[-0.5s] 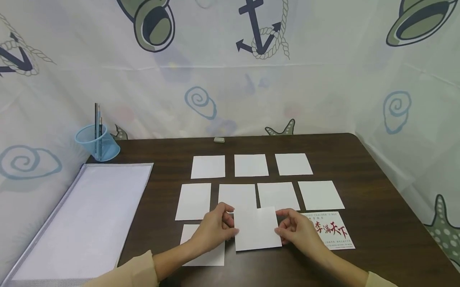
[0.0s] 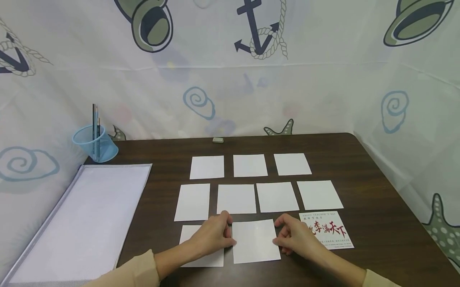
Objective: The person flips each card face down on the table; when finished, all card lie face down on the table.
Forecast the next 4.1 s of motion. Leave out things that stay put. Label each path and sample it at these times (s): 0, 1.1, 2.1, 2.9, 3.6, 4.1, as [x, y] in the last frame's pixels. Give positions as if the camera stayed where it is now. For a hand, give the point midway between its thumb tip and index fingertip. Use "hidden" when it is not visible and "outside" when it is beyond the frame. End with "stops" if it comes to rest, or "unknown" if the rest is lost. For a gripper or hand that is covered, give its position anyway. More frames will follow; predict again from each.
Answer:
white card with red calligraphy on one side: [326, 230] [326, 230] [328, 230] [329, 232] [323, 223] [304, 197]
left hand: [228, 232] [276, 218] [300, 222] [300, 225] [293, 208] [283, 186]
right hand: [268, 233] [317, 204] [330, 218] [331, 215] [325, 202] [305, 193]

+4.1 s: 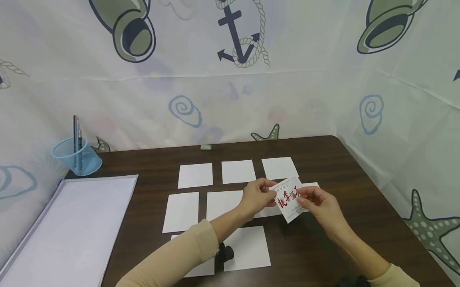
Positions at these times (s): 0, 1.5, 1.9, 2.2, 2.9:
white card with red calligraphy on one side: [290, 199] [289, 200] [295, 223] [298, 231] [301, 237]
left hand: [270, 190] [261, 196] [269, 219] [271, 226] [271, 228]
right hand: [291, 196] [300, 195] [303, 214] [306, 223] [309, 230]

